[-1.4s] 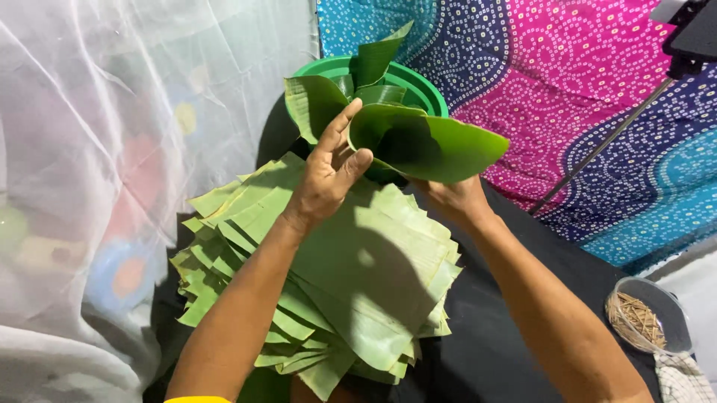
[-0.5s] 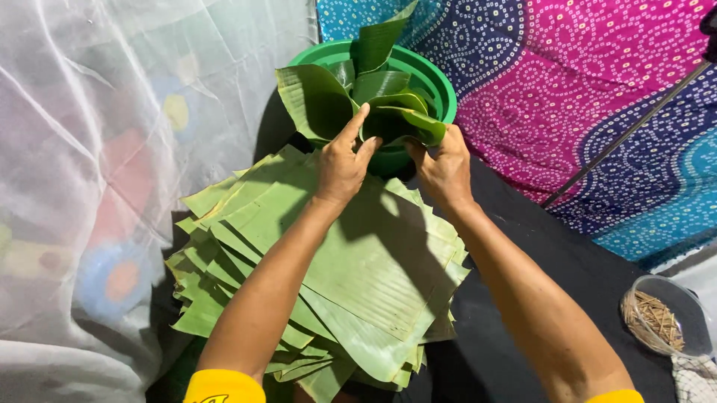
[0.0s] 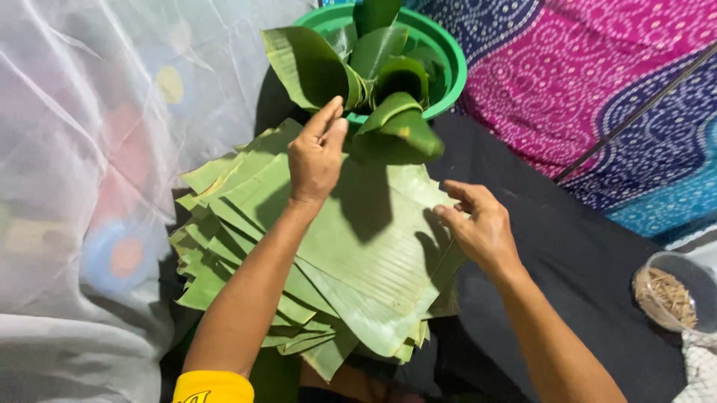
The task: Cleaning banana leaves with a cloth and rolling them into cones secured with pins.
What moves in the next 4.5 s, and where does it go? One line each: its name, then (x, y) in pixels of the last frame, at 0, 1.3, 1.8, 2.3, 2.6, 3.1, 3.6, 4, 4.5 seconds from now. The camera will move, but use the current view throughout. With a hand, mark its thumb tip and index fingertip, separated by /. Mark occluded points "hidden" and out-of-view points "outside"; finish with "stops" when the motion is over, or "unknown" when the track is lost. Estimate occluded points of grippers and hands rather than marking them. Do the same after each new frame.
rolled banana leaf cone: (395, 134) (407, 88) (400, 110) stops
rectangular banana leaf piece: (367, 235) (367, 235) (367, 235) (367, 235) (367, 235) (359, 231) (368, 236) (371, 229) (394, 259)
left hand: (349, 125)/(339, 97) (367, 99)/(370, 77) (324, 157)/(318, 135) (296, 176)/(273, 143) (294, 174)/(266, 138) (267, 158)/(258, 147) (259, 155)/(253, 154) (251, 160)/(245, 160) (271, 189)/(266, 172)
right hand: (436, 208)/(447, 182) (414, 148)/(418, 108) (446, 218)/(455, 200) (430, 238)/(450, 212) (427, 236)/(450, 210) (431, 235)/(447, 221) (453, 223)/(455, 212) (446, 242)/(470, 220) (443, 258)/(446, 240)

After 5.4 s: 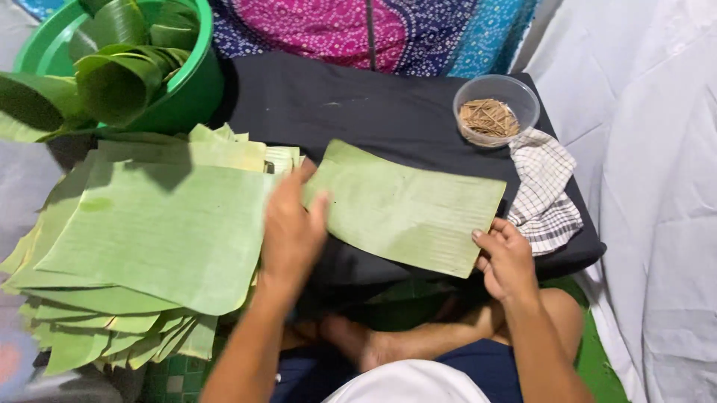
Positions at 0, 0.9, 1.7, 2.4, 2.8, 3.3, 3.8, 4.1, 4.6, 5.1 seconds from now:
rectangular banana leaf piece: (403, 210) (405, 192) (403, 214) (418, 197) (436, 188) (411, 197) (416, 193) (431, 183) (417, 209) (426, 198)
white checkered cloth: (543, 193) (543, 193) (543, 193) (548, 166) (382, 213) (461, 189) (511, 183) (424, 204) (469, 199) (512, 188)
left hand: (325, 196)/(308, 170) (357, 255)/(336, 230) (335, 245)/(333, 222) (342, 208)/(326, 185) (335, 201)/(334, 181) (336, 210)/(329, 185) (335, 209)/(327, 184) (338, 205)/(332, 183) (338, 220)/(335, 195) (340, 213)/(334, 188)
right hand: (477, 233)/(480, 219) (443, 270)/(432, 258) (515, 197)/(552, 166) (561, 184)/(574, 166) (344, 221)/(337, 193) (419, 184)/(422, 158) (493, 168)/(480, 150) (405, 196)/(381, 181) (426, 182)/(426, 159) (494, 166)/(482, 145)

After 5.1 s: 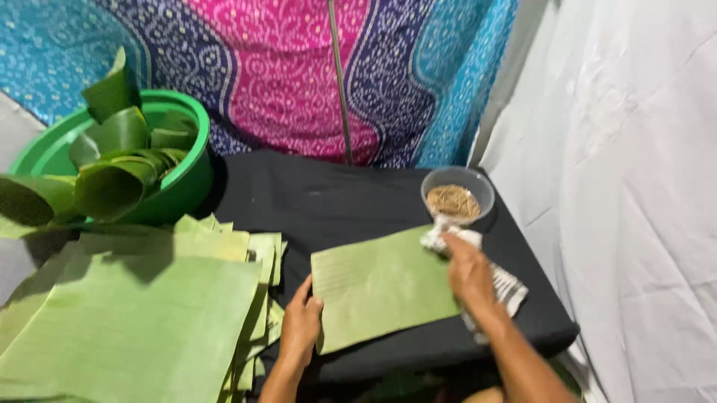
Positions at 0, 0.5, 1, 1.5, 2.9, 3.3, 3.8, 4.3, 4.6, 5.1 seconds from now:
rectangular banana leaf piece: (398, 284) (427, 281) (401, 291) (390, 297) (390, 292) (403, 291) (417, 280) (400, 292) (417, 288) (405, 290)
white checkered cloth: (476, 274) (406, 300) (461, 293) (421, 296) (511, 273) (421, 281) (385, 287) (455, 282) (374, 303) (502, 287)
left hand: (320, 299)/(315, 274) (327, 298)/(321, 271) (322, 300)/(318, 277) (320, 304)/(317, 284) (296, 292)/(293, 270) (332, 292)/(331, 278) (325, 290)/(333, 282) stops
right hand: (459, 254)/(446, 236) (377, 288)/(376, 262) (445, 265)/(438, 248) (390, 285)/(394, 260) (518, 250)/(520, 239) (427, 256)/(426, 238) (355, 282)/(356, 257) (439, 261)/(436, 246) (346, 297)/(348, 272) (484, 270)/(480, 255)

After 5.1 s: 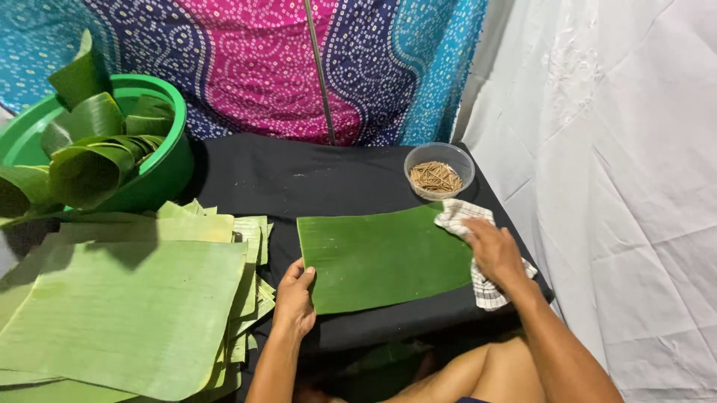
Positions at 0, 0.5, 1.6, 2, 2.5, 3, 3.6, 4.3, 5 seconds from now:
rectangular banana leaf piece: (390, 259) (390, 271) (387, 249) (387, 264) (386, 263) (374, 262) (369, 261) stops
white checkered cloth: (484, 251) (488, 236) stops
left hand: (309, 266)/(314, 256) (288, 286)/(293, 281) (295, 266)/(292, 242) (385, 287)/(371, 256) (383, 280)/(372, 250) (366, 247)/(363, 233) (356, 233)/(366, 207) (354, 241)/(363, 223) (361, 228)/(379, 218)
right hand: (467, 236)/(463, 221) (487, 214)/(451, 222) (486, 237)/(467, 234) (455, 258)/(447, 246) (445, 254)/(437, 239) (444, 281)/(412, 264) (436, 286)/(409, 273) (437, 286)/(409, 270) (430, 297)/(402, 280)

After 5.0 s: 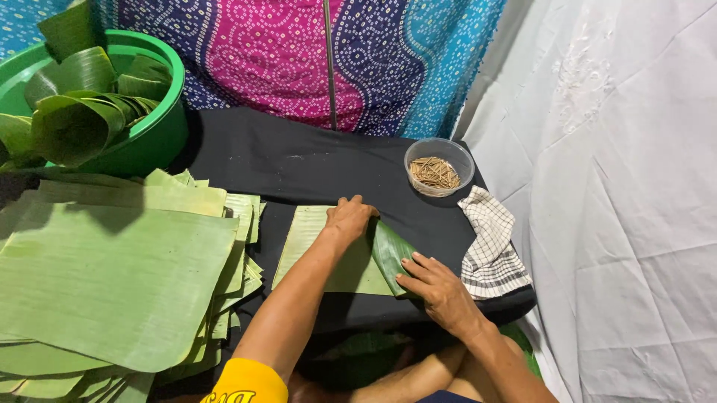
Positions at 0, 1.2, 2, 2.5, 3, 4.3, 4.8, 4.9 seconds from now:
rectangular banana leaf piece: (364, 255) (372, 256) (379, 264) (375, 279) (369, 278) stops
left hand: (360, 222)/(378, 214) (360, 213)/(371, 212) (360, 222)/(371, 216) (352, 239)/(361, 225) (348, 234)/(361, 226) (343, 226)/(351, 221) (351, 229)/(353, 221) (351, 228)/(353, 220)
right hand: (426, 295)/(400, 277) (435, 282)/(436, 258) (458, 264)/(439, 246) (449, 261)/(437, 249) (453, 252)/(441, 240) (391, 252)/(381, 226) (377, 282)/(378, 240) (379, 263)/(383, 215)

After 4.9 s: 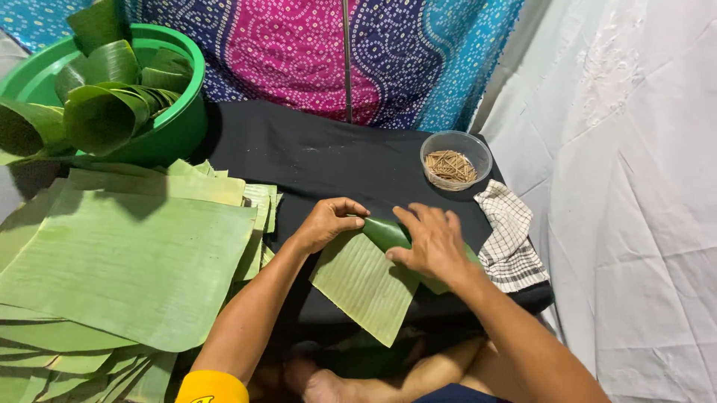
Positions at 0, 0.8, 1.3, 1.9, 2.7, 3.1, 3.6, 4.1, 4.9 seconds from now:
rectangular banana leaf piece: (379, 269) (383, 266) (389, 263) (389, 270) (396, 264) (395, 232) (372, 219) (385, 212) (378, 253)
left hand: (363, 222)/(366, 214) (358, 230)/(359, 226) (360, 223)/(363, 233) (361, 236)/(365, 231) (380, 259)/(388, 248) (378, 253)/(379, 233) (376, 261)/(343, 232) (390, 265)/(370, 236) (370, 256)/(351, 191)
right hand: (390, 257)/(396, 209) (390, 265)/(382, 225) (398, 238)/(381, 216) (400, 255)/(382, 224) (388, 245)/(374, 223) (422, 255)/(430, 233) (402, 265)/(421, 233) (386, 269)/(406, 232) (400, 289)/(396, 239)

